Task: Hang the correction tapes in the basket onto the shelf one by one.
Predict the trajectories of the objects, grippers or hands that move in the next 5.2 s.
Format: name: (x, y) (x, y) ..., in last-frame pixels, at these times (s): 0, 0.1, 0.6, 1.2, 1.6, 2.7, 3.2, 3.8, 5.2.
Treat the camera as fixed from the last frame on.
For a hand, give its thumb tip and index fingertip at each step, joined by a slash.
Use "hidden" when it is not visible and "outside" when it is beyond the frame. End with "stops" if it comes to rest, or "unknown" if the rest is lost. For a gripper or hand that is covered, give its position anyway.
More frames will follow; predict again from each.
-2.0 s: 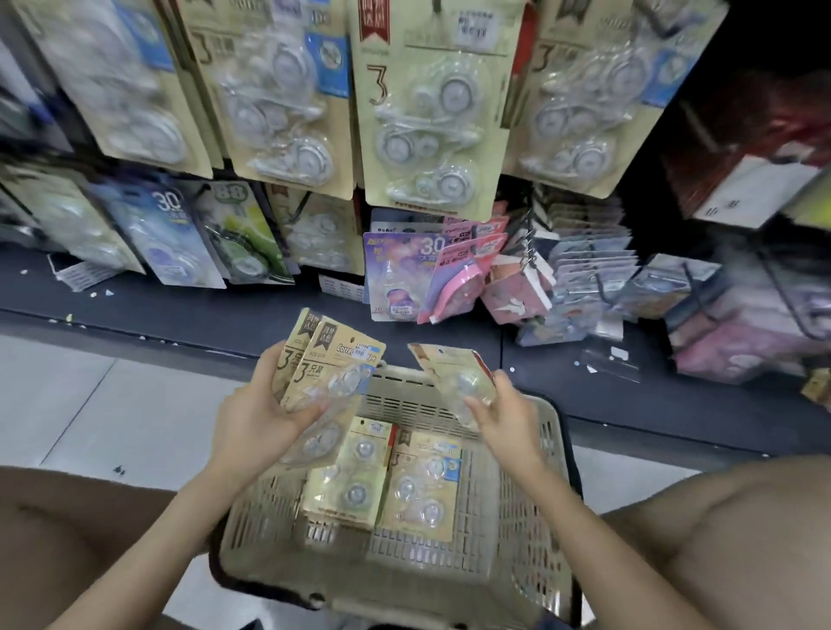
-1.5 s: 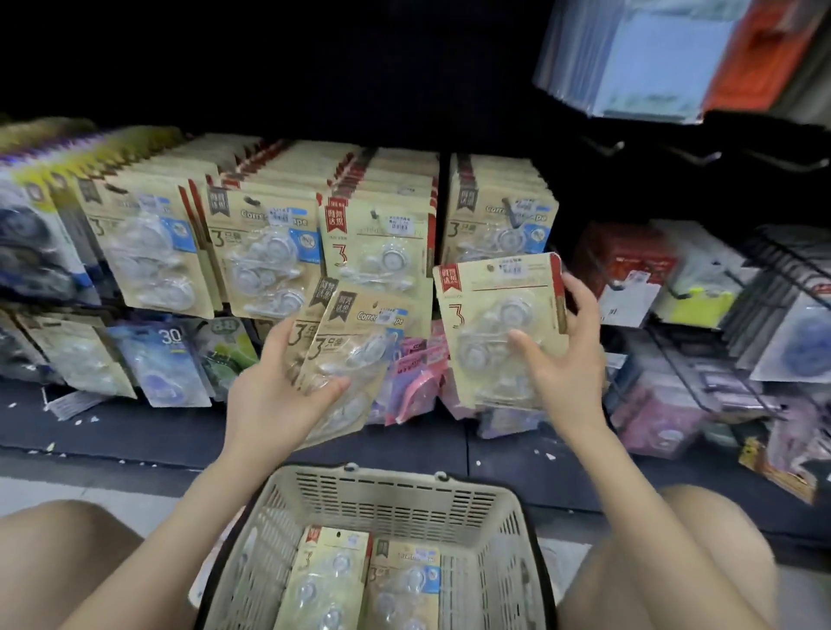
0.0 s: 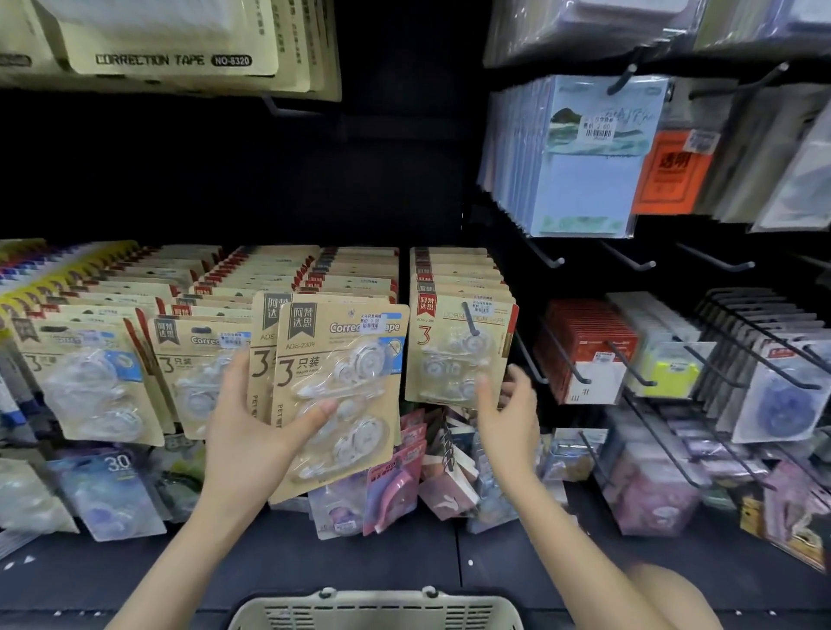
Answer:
tan correction tape pack with blue label: (338, 394) (348, 406) (424, 441) (473, 405) (460, 377) hidden hidden hidden hidden
tan correction tape pack with blue label: (288, 383) (301, 398) (311, 450) (308, 419) (312, 410) (457, 413) (474, 406) (460, 368) hidden
left hand: (340, 402)/(268, 332) (345, 420)/(303, 354) (321, 448)/(295, 408) (308, 415)/(277, 376) (312, 407)/(281, 368) (344, 395)/(314, 347) (356, 388)/(348, 331) (358, 384)/(348, 333) outside
right hand: (477, 372)/(502, 363) (443, 390)/(450, 385) (429, 422)/(460, 399) (486, 381)/(510, 362) (480, 355)/(510, 333) (473, 387)/(497, 351) (496, 373)/(539, 329) (478, 355)/(527, 320) outside

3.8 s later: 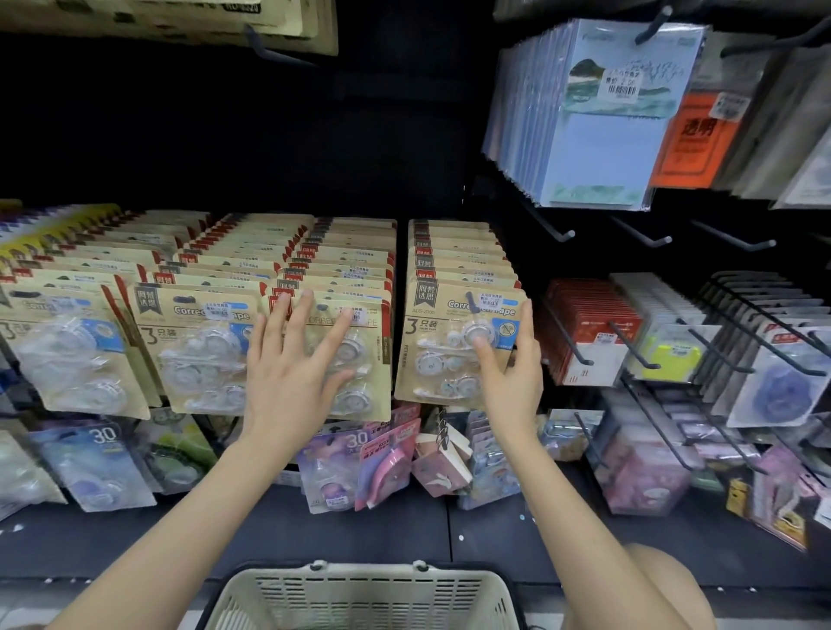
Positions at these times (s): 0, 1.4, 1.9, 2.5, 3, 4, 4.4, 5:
left hand: (351, 361)/(342, 307) outside outside outside outside/(176, 620) outside/(164, 629) outside outside/(146, 624)
right hand: (477, 333)/(529, 298) outside outside outside outside outside outside outside

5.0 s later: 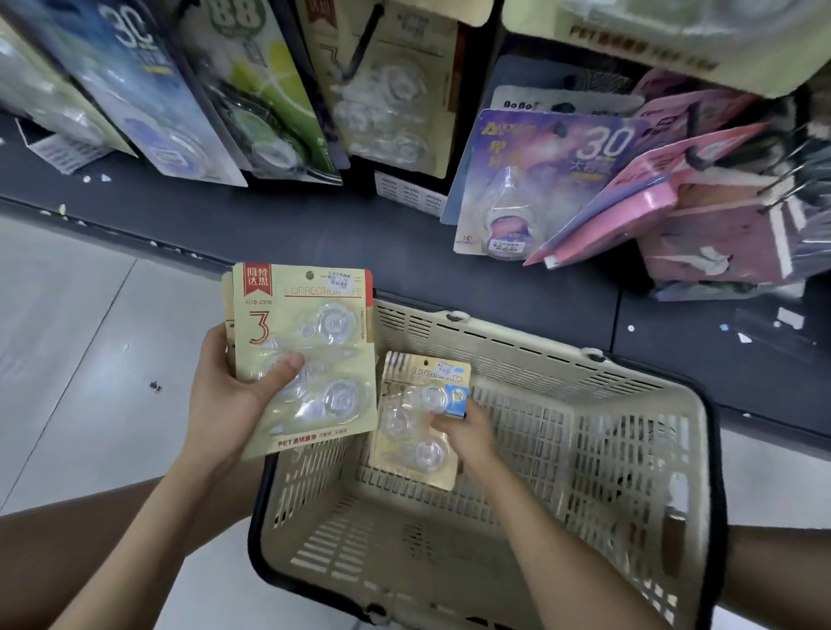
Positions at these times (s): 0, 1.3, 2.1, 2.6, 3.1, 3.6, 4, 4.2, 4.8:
tan correction tape pack with blue label: (422, 420) hidden outside hidden hidden hidden hidden hidden hidden

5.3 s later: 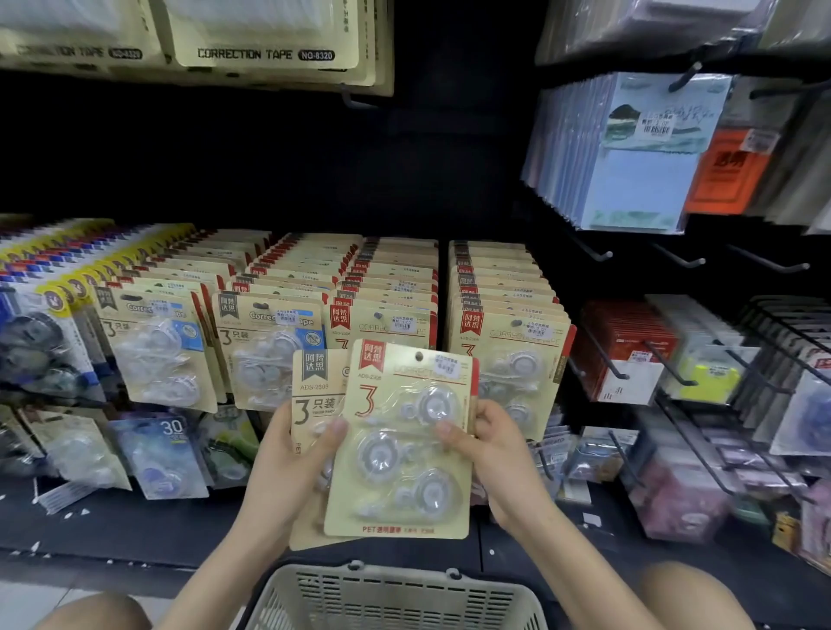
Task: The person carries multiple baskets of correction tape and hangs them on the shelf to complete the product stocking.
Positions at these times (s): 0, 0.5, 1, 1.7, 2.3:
yellow correction tape pack with red label: (403, 440) (516, 402) (508, 380) stops
tan correction tape pack with blue label: (325, 446) (328, 416) (314, 425) (258, 382) (261, 369)
left hand: (348, 424)/(333, 399) (317, 393)/(301, 373) (300, 404)/(255, 350) (235, 365)/(191, 320) (242, 355)/(201, 315)
right hand: (434, 427)/(449, 408) (545, 377)/(557, 363) (534, 382)/(574, 360) (363, 319)/(372, 304) (365, 323)/(373, 307)

